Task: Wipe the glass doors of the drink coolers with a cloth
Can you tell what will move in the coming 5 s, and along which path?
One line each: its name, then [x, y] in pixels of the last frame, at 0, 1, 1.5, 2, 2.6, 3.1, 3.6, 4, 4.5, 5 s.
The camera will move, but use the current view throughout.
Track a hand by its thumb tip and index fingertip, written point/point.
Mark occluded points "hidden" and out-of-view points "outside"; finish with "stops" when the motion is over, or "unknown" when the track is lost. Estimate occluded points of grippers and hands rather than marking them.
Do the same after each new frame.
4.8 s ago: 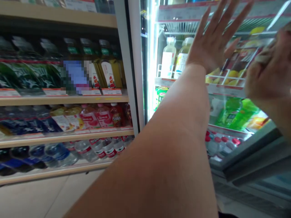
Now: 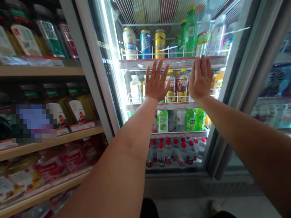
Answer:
beige patterned cloth: [196, 68] [193, 82] [188, 78] [183, 74] [190, 73] [173, 82] [180, 81] [184, 80] [181, 82] [180, 82]
left hand: [169, 83]/[170, 64] [169, 82]/[170, 66] [169, 90]/[172, 66] [169, 82]/[171, 66] [169, 82]/[171, 66] [156, 88]/[157, 73] stops
right hand: [191, 76]/[192, 62] [191, 89]/[191, 75] [207, 83]/[216, 73] [183, 81]/[183, 66] [188, 81]/[192, 66] [176, 91]/[169, 78] [180, 90]/[177, 75] [183, 89]/[183, 74] [180, 92]/[179, 77] [179, 93]/[177, 78]

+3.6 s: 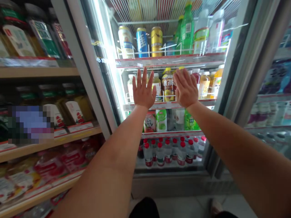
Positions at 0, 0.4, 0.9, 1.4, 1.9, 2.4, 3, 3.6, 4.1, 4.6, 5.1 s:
beige patterned cloth: [177, 79] [182, 78] [179, 80] [178, 81] [170, 87] [181, 79] [180, 80] [181, 81] [189, 83] [187, 83] [175, 86]
right hand: [177, 88]/[174, 73] [180, 87]/[180, 72] [178, 90]/[176, 75] [177, 92]/[174, 77] [172, 98]/[164, 87] [179, 92]/[178, 77] [178, 93]/[176, 79] [180, 94]/[179, 78] [185, 91]/[189, 75] [184, 93]/[187, 76] [177, 95]/[169, 84]

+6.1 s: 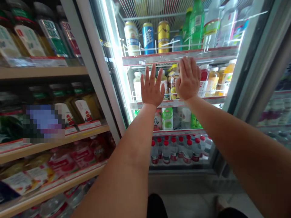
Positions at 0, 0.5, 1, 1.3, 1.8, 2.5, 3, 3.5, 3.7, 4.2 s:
beige patterned cloth: [181, 68] [169, 76] [169, 79] [181, 73] [183, 72] [173, 77] [177, 77] [181, 73] [173, 79] [173, 80]
right hand: [180, 78]/[180, 59] [171, 87]/[163, 73] [170, 92]/[161, 80] [179, 82]/[179, 65] [182, 82]/[181, 65] [173, 89]/[168, 76] [177, 87]/[174, 71] [179, 85]/[178, 70] [174, 91]/[168, 78] [173, 93]/[167, 80]

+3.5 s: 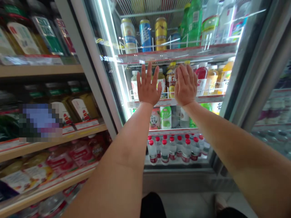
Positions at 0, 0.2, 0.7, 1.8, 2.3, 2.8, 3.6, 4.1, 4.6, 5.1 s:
beige patterned cloth: [178, 71] [169, 78] [170, 78] [170, 81] [173, 80] [172, 96] [166, 79] [172, 88] [182, 91] [178, 74]
left hand: [159, 83]/[158, 67] [158, 83]/[158, 68] [159, 83]/[158, 67] [159, 82]/[158, 67] [159, 83]/[158, 67] [159, 83]/[158, 68] [162, 83]/[160, 70] [159, 87]/[171, 81] [179, 99]/[187, 90] [179, 90]/[184, 87]
right hand: [176, 84]/[175, 68] [171, 90]/[164, 77] [170, 91]/[164, 78] [171, 92]/[163, 80] [174, 89]/[170, 74] [175, 104]/[165, 95] [170, 86]/[167, 65] [192, 90]/[194, 73] stops

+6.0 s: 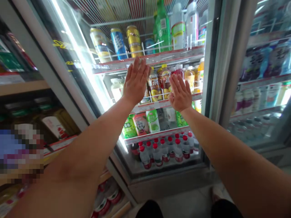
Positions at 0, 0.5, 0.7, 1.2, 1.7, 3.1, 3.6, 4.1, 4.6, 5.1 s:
beige patterned cloth: [142, 67] [147, 81] [130, 65] [140, 74] [124, 67] [131, 70] [133, 72] [139, 77] [136, 73] [133, 73]
left hand: [145, 80]/[152, 67] [149, 94]/[155, 82] [133, 77]/[133, 61] [141, 88]/[146, 74] [129, 78]/[126, 61] [131, 78]/[126, 60] [133, 79]/[133, 64] [140, 87]/[145, 76] [136, 82]/[137, 68] [133, 83]/[138, 70]

